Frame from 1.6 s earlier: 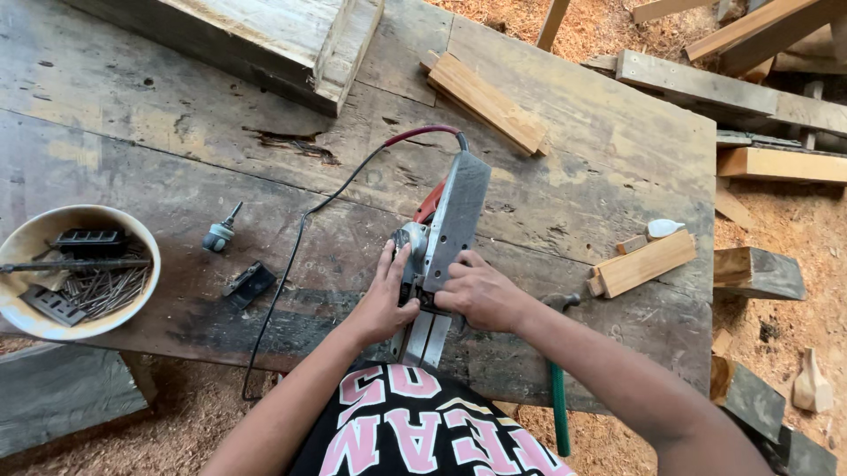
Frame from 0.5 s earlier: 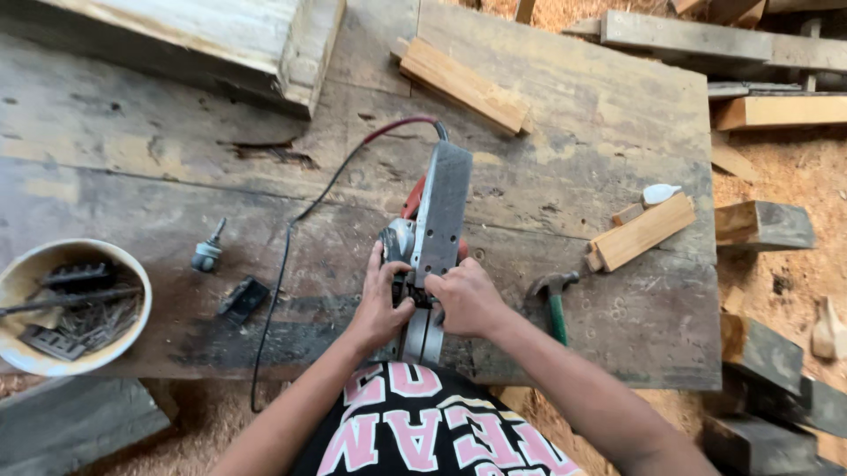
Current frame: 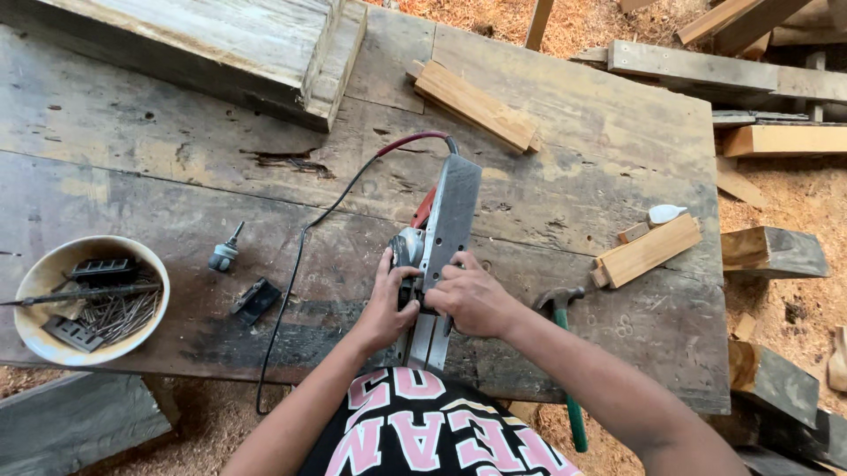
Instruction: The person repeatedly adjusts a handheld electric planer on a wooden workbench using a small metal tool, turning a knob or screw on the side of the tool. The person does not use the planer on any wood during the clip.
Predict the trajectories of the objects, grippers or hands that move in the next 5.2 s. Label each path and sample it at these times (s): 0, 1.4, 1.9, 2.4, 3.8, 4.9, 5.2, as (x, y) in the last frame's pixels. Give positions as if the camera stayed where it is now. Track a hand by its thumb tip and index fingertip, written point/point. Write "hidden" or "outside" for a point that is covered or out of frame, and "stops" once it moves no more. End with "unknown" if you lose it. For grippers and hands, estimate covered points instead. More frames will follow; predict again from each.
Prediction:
right hand: (443, 309)/(445, 310) (440, 312)/(442, 319) (440, 321)/(436, 317) (440, 319)/(438, 310) (458, 322)/(455, 318) (447, 328)/(451, 320) (451, 325)/(451, 322)

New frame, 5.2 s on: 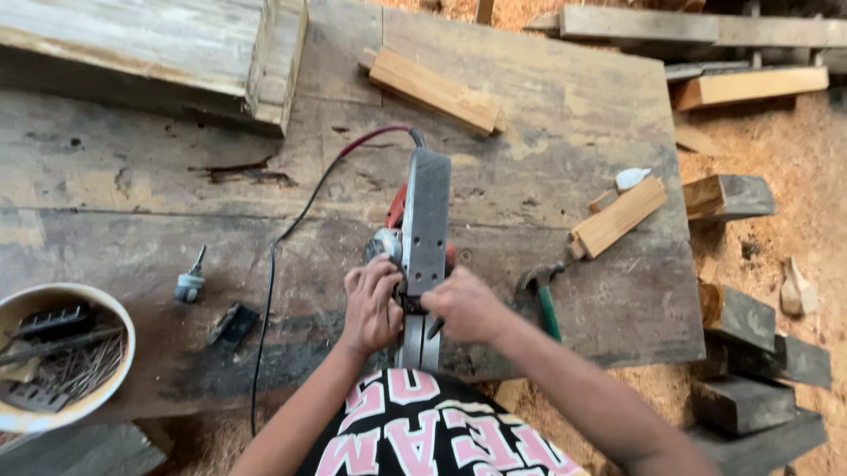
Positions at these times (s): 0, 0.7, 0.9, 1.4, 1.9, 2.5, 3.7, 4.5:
small metal socket wrench: (435, 324) (459, 328) (456, 332) (450, 330) (443, 328) (440, 321) (471, 329) (465, 335)
right hand: (437, 316)/(437, 314) (452, 311)/(452, 315) (449, 312)/(450, 316) (447, 318)/(444, 313) (445, 320)/(446, 309) (437, 321)/(445, 307) (464, 335)/(458, 324) (457, 339)/(451, 327)

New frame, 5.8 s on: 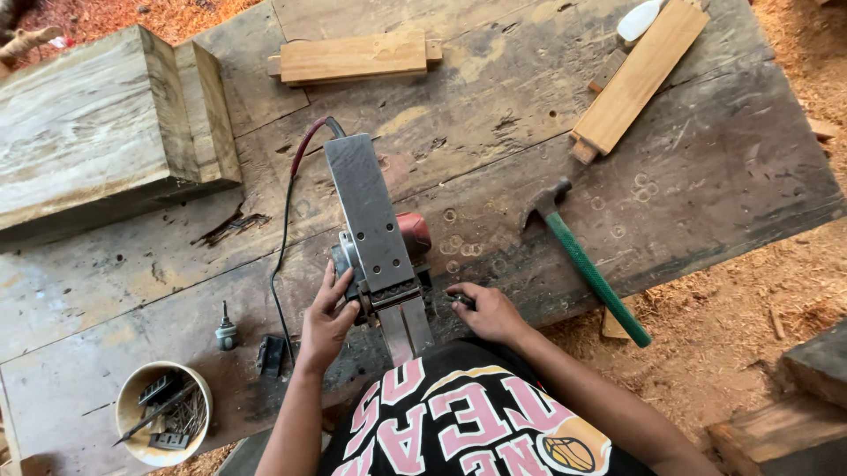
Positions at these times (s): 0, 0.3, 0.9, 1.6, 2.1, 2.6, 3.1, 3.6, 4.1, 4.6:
red and gray electric planer: (377, 241) (360, 250) stops
small metal socket wrench: (462, 300) (465, 300) (441, 300) (375, 312) (377, 305) (427, 288) (431, 285) (425, 290) (414, 290) (396, 305)
left hand: (355, 303)/(349, 270) (342, 311)/(337, 277) (348, 312)/(339, 274) (362, 305)/(336, 273) (366, 312)/(333, 273) (364, 311)/(335, 274) (368, 301)/(335, 276) (369, 302)/(335, 277) (367, 305)/(335, 275) (358, 320)/(339, 274)
right hand: (454, 305)/(450, 289) (458, 307)/(454, 291) (431, 303)/(432, 287) (369, 312)/(359, 300) (371, 308)/(365, 294) (419, 291)/(414, 276) (424, 287)/(418, 272) (419, 292)/(411, 278) (407, 295)/(403, 278) (391, 309)/(387, 294)

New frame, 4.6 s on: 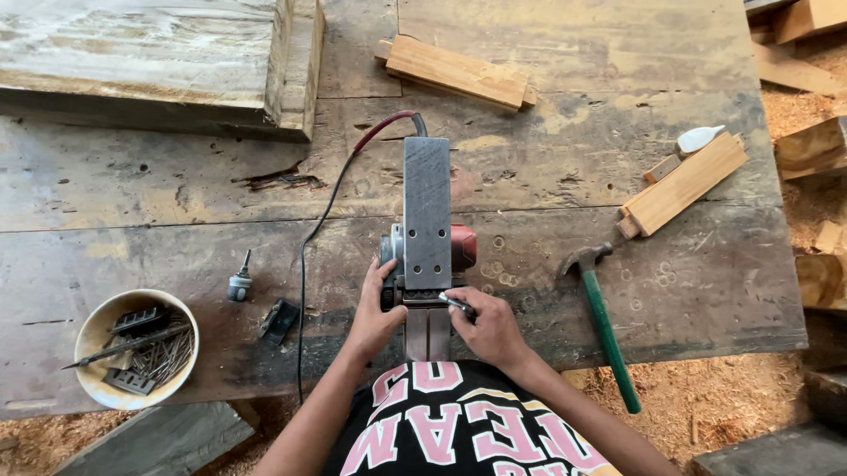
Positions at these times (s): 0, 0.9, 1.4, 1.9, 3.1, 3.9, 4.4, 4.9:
small metal socket wrench: (458, 305) (439, 304) (463, 298) (483, 310) (487, 308) (488, 308) (490, 308) (484, 312)
left hand: (401, 311)/(393, 261) (413, 298)/(390, 262) (412, 311)/(391, 261) (388, 291)/(387, 257) stops
right hand: (453, 308)/(451, 293) (438, 307)/(435, 292) (456, 297)/(453, 283) (475, 309)/(469, 294) (476, 313)/(468, 297) stops

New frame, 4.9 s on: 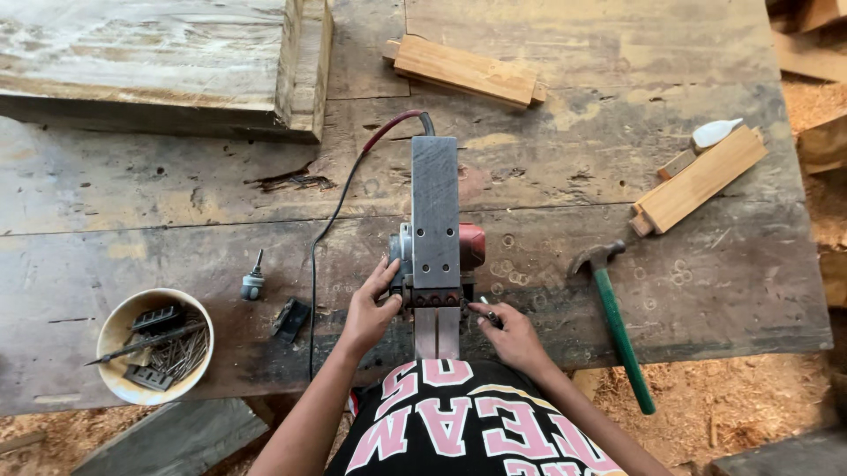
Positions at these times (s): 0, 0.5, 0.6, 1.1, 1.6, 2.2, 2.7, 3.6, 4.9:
small metal socket wrench: (490, 315) (488, 318) (488, 318) (487, 319) (487, 319) (485, 319) (483, 319) (457, 307) (485, 301)
left hand: (397, 298)/(398, 259) (396, 297)/(397, 259) (396, 290)/(396, 260) (395, 297)/(398, 258) (403, 301)/(398, 259) (408, 300)/(396, 264) (410, 299)/(397, 262) (422, 299)/(391, 264) (423, 297)/(395, 261)
right hand: (481, 321)/(475, 305) (478, 324)/(472, 308) (479, 325)/(472, 309) (477, 325)/(470, 309) (478, 325)/(470, 310) (476, 326)/(469, 311) (474, 326)/(469, 311) (453, 309)/(448, 293) (482, 304)/(475, 287)

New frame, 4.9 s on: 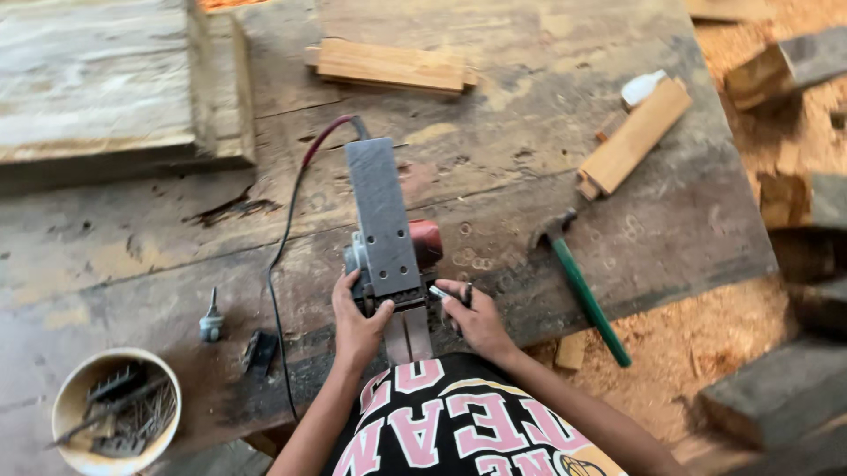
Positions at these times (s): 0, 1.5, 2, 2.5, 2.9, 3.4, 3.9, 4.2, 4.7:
red and gray electric planer: (388, 246) (390, 248) (392, 250) (390, 246) (396, 246) (398, 244) (398, 244) (399, 245) (406, 239)
small metal socket wrench: (450, 296) (456, 292) (424, 310) (411, 311) (469, 282) (460, 299) (456, 303) (456, 304) (476, 293)
left hand: (388, 304)/(353, 272) (390, 308)/(353, 273) (393, 306)/(357, 274) (393, 305)/(356, 273) (367, 301)/(354, 271) (371, 303)/(355, 269) (371, 303)/(355, 269) (373, 305)/(356, 270) (378, 292)/(363, 262)
right hand: (447, 300)/(438, 283) (454, 293)/(446, 277) (419, 314)/(412, 299) (411, 313)/(403, 298) (457, 288)/(448, 274) (449, 306)/(439, 286) (445, 314)/(434, 286) (446, 314)/(434, 288) (466, 300)/(463, 272)

